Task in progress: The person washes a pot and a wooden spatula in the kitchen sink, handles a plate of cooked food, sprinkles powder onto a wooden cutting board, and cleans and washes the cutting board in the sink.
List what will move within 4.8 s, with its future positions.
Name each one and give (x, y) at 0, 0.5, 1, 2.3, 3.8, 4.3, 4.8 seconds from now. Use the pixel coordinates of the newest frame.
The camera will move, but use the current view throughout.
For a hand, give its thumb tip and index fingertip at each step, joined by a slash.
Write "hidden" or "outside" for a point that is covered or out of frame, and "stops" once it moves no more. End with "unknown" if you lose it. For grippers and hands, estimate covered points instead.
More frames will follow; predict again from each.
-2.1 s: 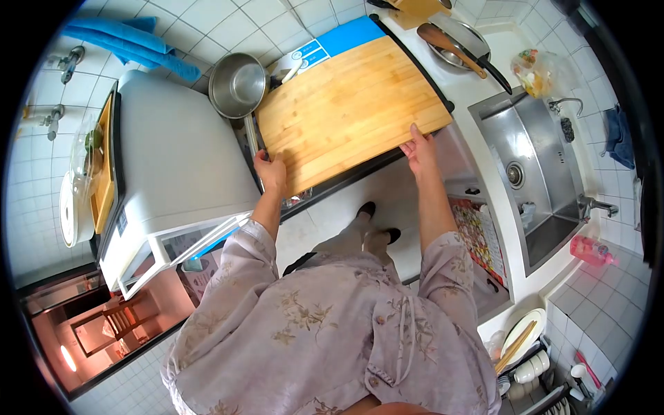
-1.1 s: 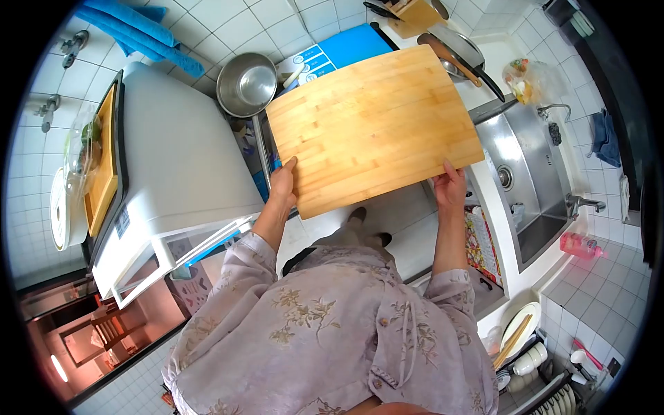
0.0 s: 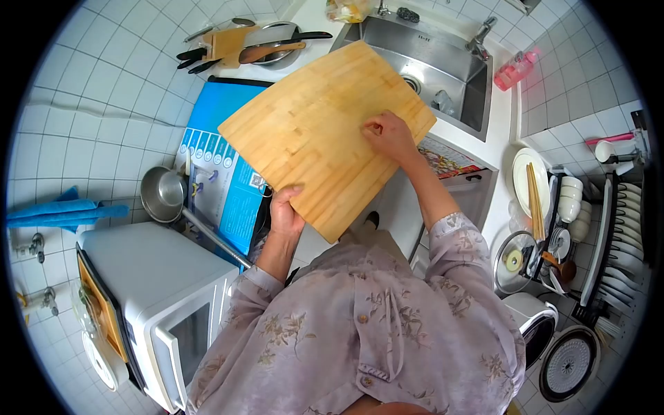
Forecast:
wooden cutting board: (327, 135) (353, 117) (351, 117) (410, 210) (333, 410) outside outside
left hand: (298, 188)/(302, 168) (317, 174)/(319, 161) (311, 176)/(311, 163) (327, 256)/(340, 224) outside/(288, 401) outside outside
right hand: (369, 131)/(370, 126) (425, 87)/(425, 87) (427, 75)/(423, 68) (486, 274)/(484, 265) outside outside outside

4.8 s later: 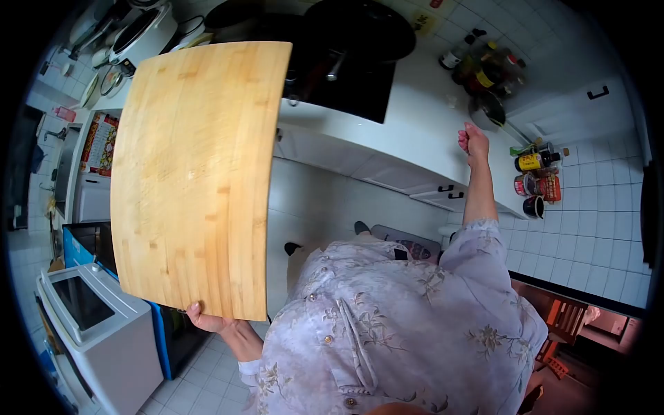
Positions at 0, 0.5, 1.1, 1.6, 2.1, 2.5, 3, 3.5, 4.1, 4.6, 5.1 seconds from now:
wooden cutting board: (195, 176) (251, 182) (322, 182) (391, 176) (402, 165) (408, 161) (418, 169) (458, 184) (447, 176) (421, 150) (406, 144)
small metal spoon: hidden hidden (533, 208) (537, 207) (534, 209) (540, 212) (555, 195) (538, 143) (535, 141) (546, 215) (537, 212)
left hand: (195, 304)/(183, 276) (268, 328)/(248, 302) (333, 340)/(310, 316) (393, 332)/(370, 308) (394, 317)/(370, 292) (396, 309)/(373, 282) (396, 300)/(377, 271) (431, 286)/(418, 251) (422, 281)/(407, 249) (383, 271)/(365, 244) (367, 267)/(352, 244)
right hand: (466, 124)/(464, 124) (511, 162)/(509, 162) (537, 212)/(532, 215) (542, 210)/(541, 211) (540, 209)/(538, 209) (546, 218)/(544, 217) (562, 205)/(560, 203) (554, 151)/(550, 146) (549, 153)/(545, 149) (552, 221)/(549, 220) (538, 214)/(536, 216)

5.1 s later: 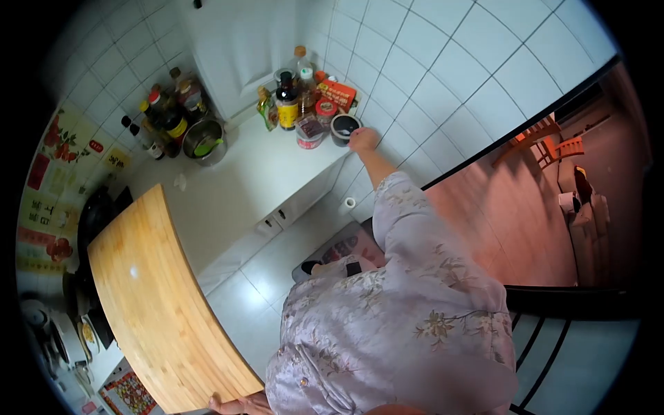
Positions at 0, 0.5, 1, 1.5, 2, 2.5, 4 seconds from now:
wooden cutting board: (158, 306) (154, 299) (172, 321) (180, 396) outside outside outside
left hand: (206, 397)/(196, 386) (200, 370)/(197, 359) (230, 407)/(223, 399) outside outside outside outside
right hand: (351, 133)/(353, 135) (314, 132)/(325, 118) (180, 252)/(187, 255) (153, 350)/(150, 346) (121, 394)/(118, 389) (95, 392)/(95, 391) outside/(102, 414)

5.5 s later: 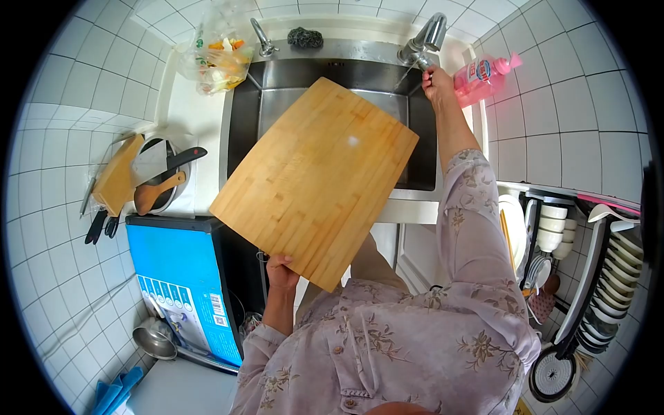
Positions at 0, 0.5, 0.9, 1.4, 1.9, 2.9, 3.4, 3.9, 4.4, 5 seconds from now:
wooden cutting board: (316, 179) (316, 181) (321, 181) (323, 186) (324, 184) (315, 185) (315, 185) (307, 184) (302, 181) (297, 181)
right hand: (427, 67)/(428, 68) (417, 57)/(411, 63) (348, 136)/(352, 117) (347, 162)/(346, 139) (415, 70)/(421, 83) (329, 173)/(322, 143) (357, 167)/(356, 136) (352, 147)/(355, 118) (318, 164)/(315, 135) (291, 154)/(286, 128)

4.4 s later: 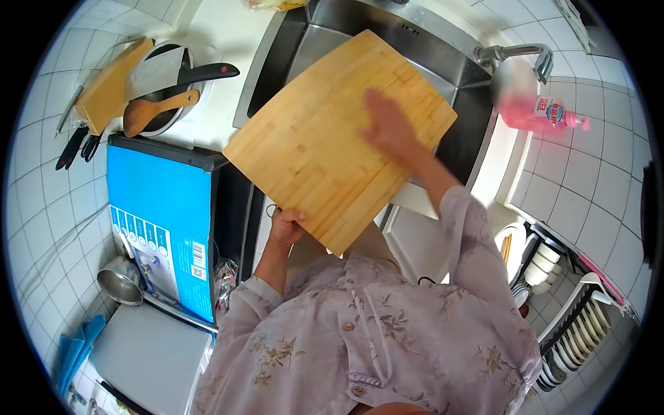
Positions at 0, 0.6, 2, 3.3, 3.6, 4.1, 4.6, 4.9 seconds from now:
wooden cutting board: (340, 140) (334, 138) (337, 138) (331, 137) (329, 139) (331, 139) (343, 137) (371, 119)
left hand: (300, 217)/(305, 186) (299, 216)/(302, 187) (293, 216)/(297, 186) (295, 215)/(297, 185) (295, 215)/(296, 186) (296, 215)/(300, 184) (321, 212)/(324, 181) (353, 187)/(353, 162)
right hand: (365, 128)/(371, 95) (337, 106)/(339, 75) (407, 111)/(419, 85) (327, 129)/(322, 95) (344, 87)/(348, 61) (379, 100)/(392, 77) (431, 113)/(439, 110) (453, 109)/(447, 114)

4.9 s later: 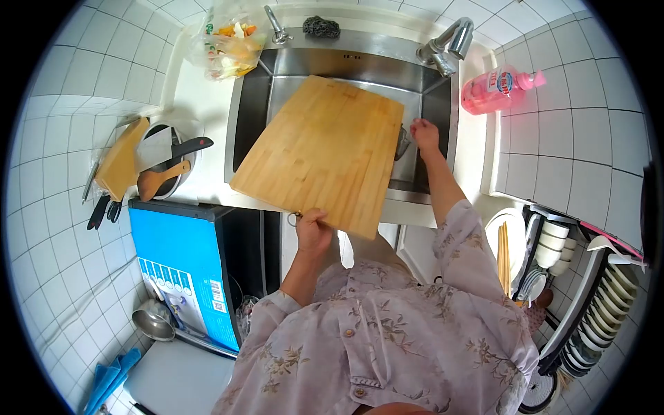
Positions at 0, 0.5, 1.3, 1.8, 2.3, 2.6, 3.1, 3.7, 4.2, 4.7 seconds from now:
wooden cutting board: (325, 153) (350, 150) (353, 150) (350, 149) (346, 146) (346, 158) (334, 151) (343, 151) (355, 149) (356, 147)
gray dishcloth: (402, 143) hidden hidden hidden hidden hidden (407, 143) (416, 133) (390, 110) (395, 137)
left hand: (321, 214)/(320, 193) (363, 210)/(362, 205) (369, 210)/(365, 198) (366, 209)/(359, 198) (370, 212)/(367, 203) (362, 218)/(363, 210) (322, 210)/(316, 191) (350, 214)/(349, 205) (373, 218)/(370, 213) (375, 217)/(377, 214)
right hand: (414, 117)/(412, 122) (447, 63)/(442, 69) (450, 72)/(443, 74) (395, 100)/(387, 105) (366, 134)/(365, 114) (383, 104)/(386, 93) (414, 130)/(418, 132) (415, 135)/(419, 128) (387, 123)/(384, 109) (388, 144)/(393, 128)

